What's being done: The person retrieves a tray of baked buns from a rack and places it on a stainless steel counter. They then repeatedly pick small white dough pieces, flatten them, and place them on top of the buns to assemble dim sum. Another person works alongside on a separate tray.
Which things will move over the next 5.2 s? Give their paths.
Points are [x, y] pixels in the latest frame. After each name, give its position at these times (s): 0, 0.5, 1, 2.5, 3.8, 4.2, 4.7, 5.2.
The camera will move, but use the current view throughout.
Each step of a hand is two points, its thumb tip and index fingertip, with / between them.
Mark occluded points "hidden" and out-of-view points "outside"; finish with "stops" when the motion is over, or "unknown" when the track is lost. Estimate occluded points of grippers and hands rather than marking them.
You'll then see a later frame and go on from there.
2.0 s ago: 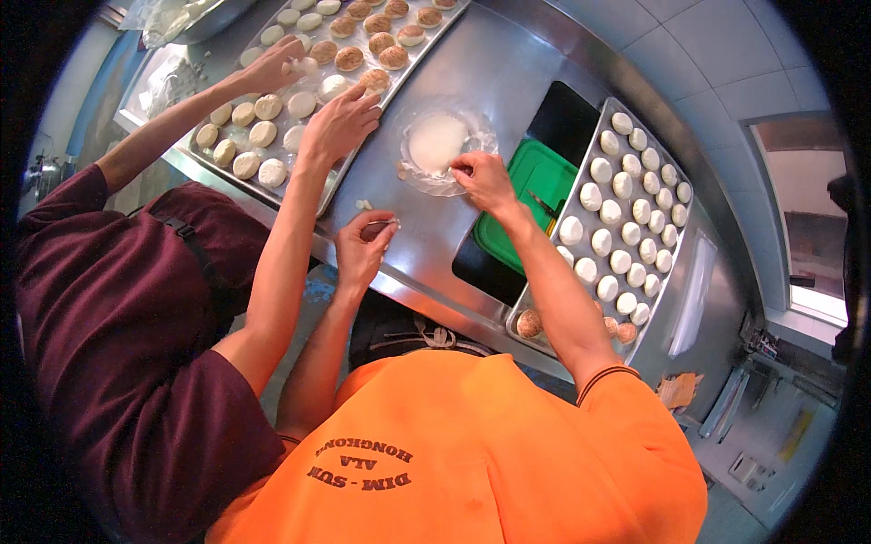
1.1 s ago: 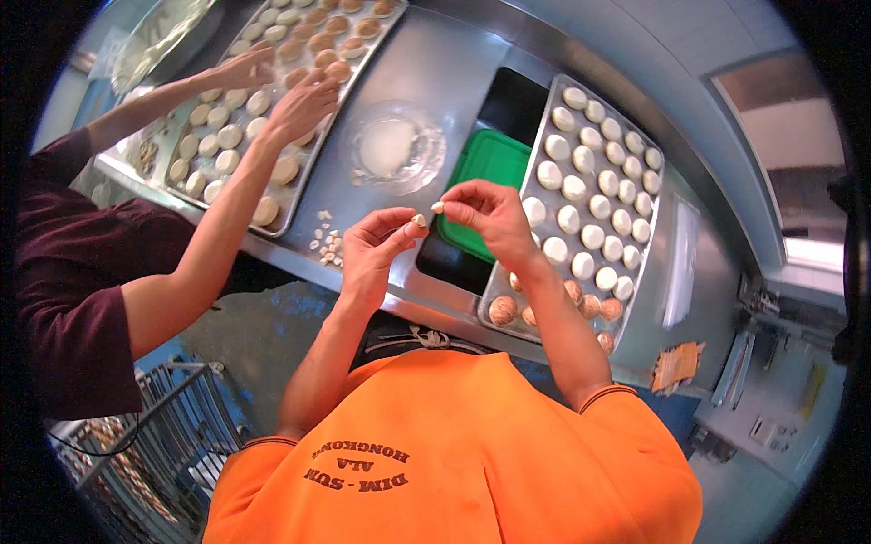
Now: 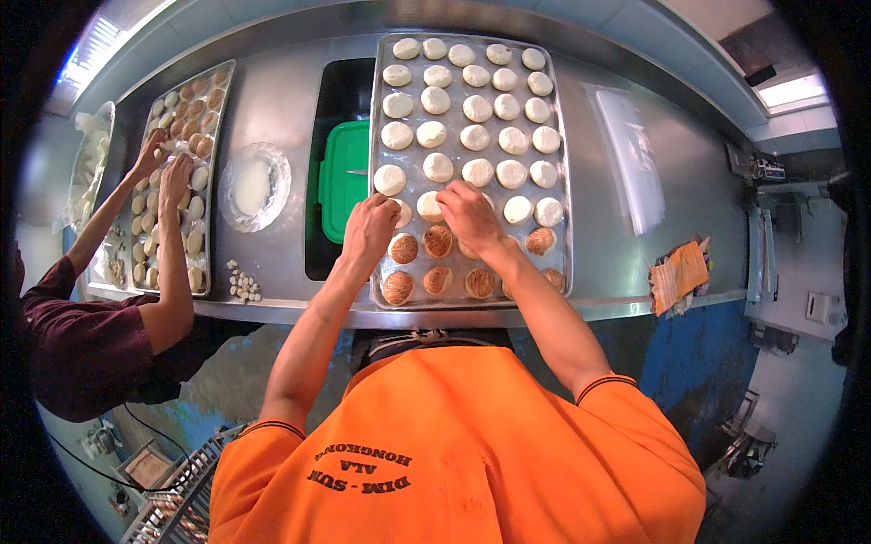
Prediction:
small white dough piece: hidden hidden hidden hidden [305, 280] [331, 186] stops
left hand: [398, 218]/[396, 214] [399, 225]/[394, 210] [412, 233]/[406, 210] [283, 297]/[278, 292] [291, 294]/[281, 288] [295, 294]/[287, 288] stops
right hand: [442, 206]/[440, 201] [442, 213]/[444, 200] [442, 225]/[441, 195] [326, 292]/[323, 287] [310, 282]/[307, 275] [335, 185]/[335, 185] [338, 181]/[342, 179] [333, 191]/[338, 185]

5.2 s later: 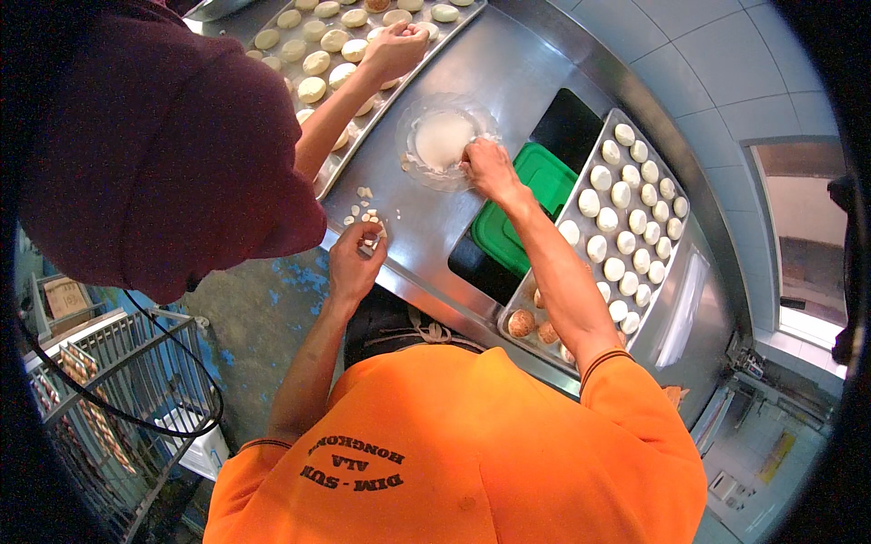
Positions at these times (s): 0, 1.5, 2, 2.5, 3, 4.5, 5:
round bun with browned side: [603, 291] [603, 291] [603, 291] [603, 291] [603, 291] [609, 273] [604, 276]
round bun with browned side: [618, 310] [618, 310] [618, 310] [618, 310] [618, 310] [611, 290] [615, 288]
small white dough piece: [381, 233] [529, 252] [565, 266] hidden hidden hidden hidden
small white dough piece: [463, 163] [549, 256] [605, 291] [601, 300] [600, 297] hidden hidden
left hand: [383, 240]/[377, 227] [524, 257]/[524, 242] [562, 273]/[561, 264] [569, 248]/[573, 243] [562, 265]/[564, 257] [558, 266]/[580, 241] [559, 272]/[575, 249]
right hand: [462, 162]/[467, 160] [553, 265]/[562, 260] [605, 298]/[606, 297] [603, 307]/[604, 306] [602, 303]/[602, 303] [573, 289]/[589, 264] [574, 284]/[592, 276]

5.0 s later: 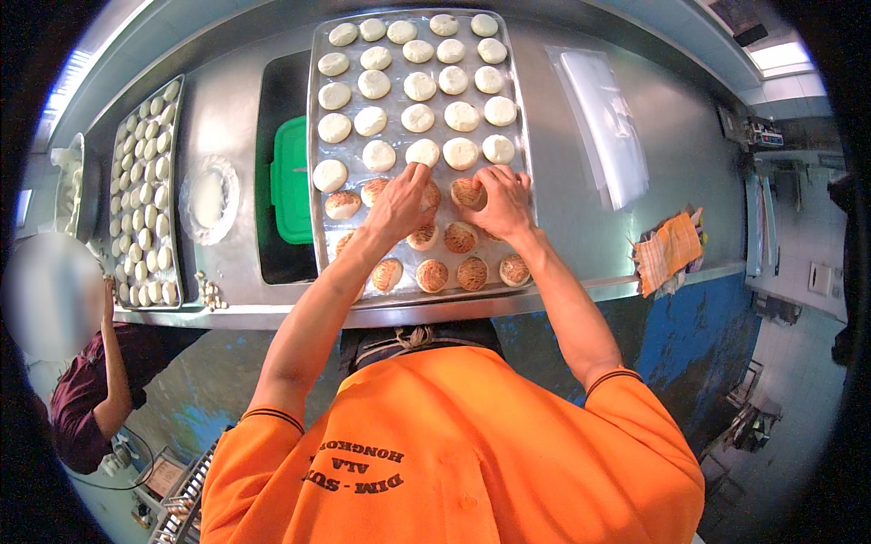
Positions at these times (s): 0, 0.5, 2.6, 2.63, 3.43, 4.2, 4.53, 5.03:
small white dough piece: hidden hidden [278, 305] [277, 305] [269, 271] [413, 222] [446, 186] hidden
small white dough piece: hidden hidden [304, 185] [303, 184] [276, 213] [442, 223] [504, 195] [495, 192]
left hand: [432, 212]/[427, 178] [434, 205]/[433, 171] [281, 308]/[277, 303] [281, 307]/[276, 303] [269, 279]/[267, 267] [410, 230]/[407, 216] [446, 192]/[444, 182] [489, 156]/[492, 152]
right hand: [463, 209]/[476, 187] [468, 210]/[479, 184] [303, 184]/[307, 179] [302, 183]/[307, 179] [280, 212]/[284, 211] [460, 230]/[462, 224] [508, 201]/[511, 198] [511, 209]/[518, 203]

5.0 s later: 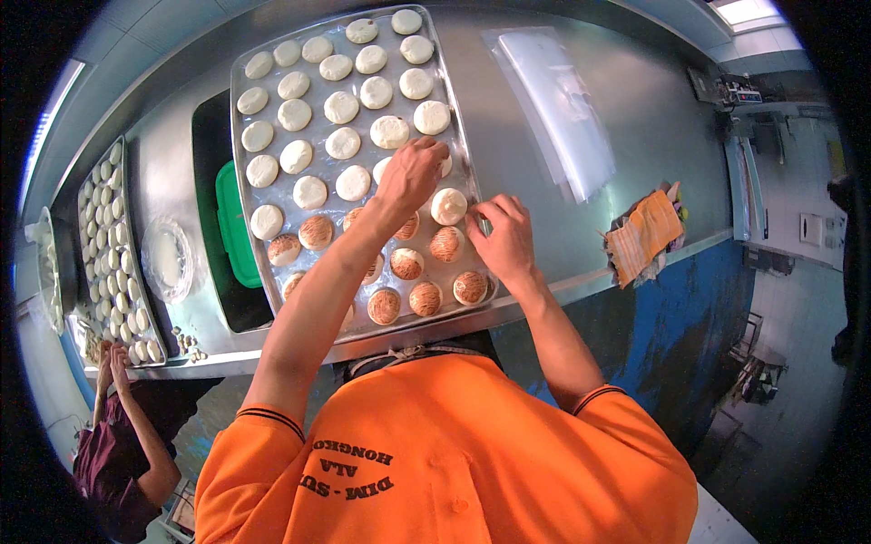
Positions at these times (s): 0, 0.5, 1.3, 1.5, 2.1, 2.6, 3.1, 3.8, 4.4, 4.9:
round bun with browned side: [448, 207] [443, 207] [451, 204] [449, 201] [460, 236] stops
round bun with browned side: [441, 163] [441, 162] [438, 164] [433, 160] [447, 195] stops
left hand: [439, 166]/[442, 161] [433, 174]/[444, 151] [439, 176]/[445, 148] [434, 176]/[438, 143] [310, 292]/[310, 293] [251, 351]/[238, 345] [253, 337]/[247, 337] [251, 353]/[248, 344] stops
right hand: [468, 221]/[475, 213] [434, 219]/[446, 183] [450, 224]/[462, 198] [445, 221]/[455, 193] [363, 264]/[361, 252] [270, 336]/[266, 333] [248, 322]/[240, 317] [251, 228]/[256, 223] [256, 217]/[262, 210] [245, 240]/[249, 234]

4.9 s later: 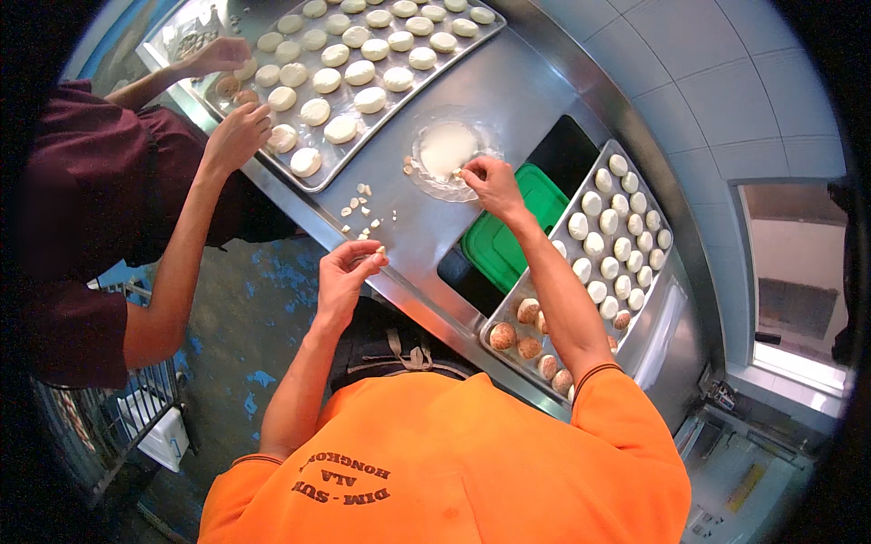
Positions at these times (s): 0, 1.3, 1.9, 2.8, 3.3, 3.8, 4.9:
round bun with browned side: [596, 291] [596, 291] [596, 291] [596, 264] [587, 265] [601, 281] [601, 281]
round bun with browned side: [608, 307] [608, 307] [608, 307] [605, 283] [592, 279] [611, 299] [611, 299]
small white dough piece: [381, 252] [573, 281] hidden hidden hidden hidden hidden
small white dough piece: [459, 173] [589, 296] [582, 278] hidden hidden hidden hidden
left hand: [381, 255]/[380, 244] [570, 283]/[567, 277] [561, 262]/[566, 258] [562, 267]/[572, 245] [559, 270]/[574, 248] [429, 258]/[425, 249] [357, 240]/[354, 226]
right hand: [461, 175]/[464, 175] [588, 305]/[593, 304] [580, 286]/[583, 284] [566, 283]/[585, 271] [567, 281]/[582, 272] [499, 287]/[500, 279] [439, 207]/[436, 193]

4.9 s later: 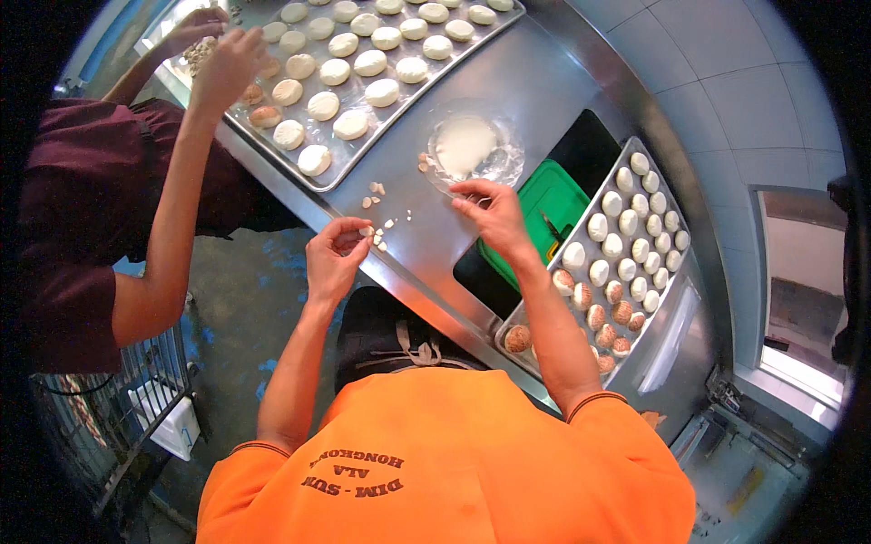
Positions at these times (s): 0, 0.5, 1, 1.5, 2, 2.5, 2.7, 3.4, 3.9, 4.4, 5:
round bun with browned side: [573, 256] [573, 256] [573, 256] [573, 256] [573, 256] [573, 256] [573, 256] [573, 256] [588, 236] stops
round bun with browned side: [599, 272] [599, 272] [599, 272] [599, 272] [599, 272] [599, 272] [599, 272] [599, 272] [606, 251] [603, 250] [598, 252]
small white dough piece: [367, 231] [403, 243] [400, 244] [433, 228] [523, 250] [552, 265] hidden hidden hidden hidden hidden
small white dough piece: [450, 192] [480, 173] [482, 171] [480, 177] [542, 257] [575, 276] [587, 275] [569, 244] hidden hidden hidden
left hand: [370, 238]/[367, 222] [403, 251]/[404, 237] [399, 246]/[397, 235] [431, 235]/[429, 219] [514, 255]/[517, 236] [548, 272]/[551, 258] [549, 241]/[556, 232] [535, 238]/[547, 218] [543, 240]/[552, 215] [539, 237]/[555, 213] [533, 238]/[553, 214]
right hand: [455, 205]/[452, 190] [482, 172]/[482, 164] [481, 172]/[483, 172] [487, 179]/[484, 180] [545, 263]/[550, 258] [577, 284]/[584, 280] [589, 279]/[591, 278] [568, 247]/[574, 247] [556, 249]/[575, 234] [557, 250]/[576, 245] [556, 253]/[575, 249]

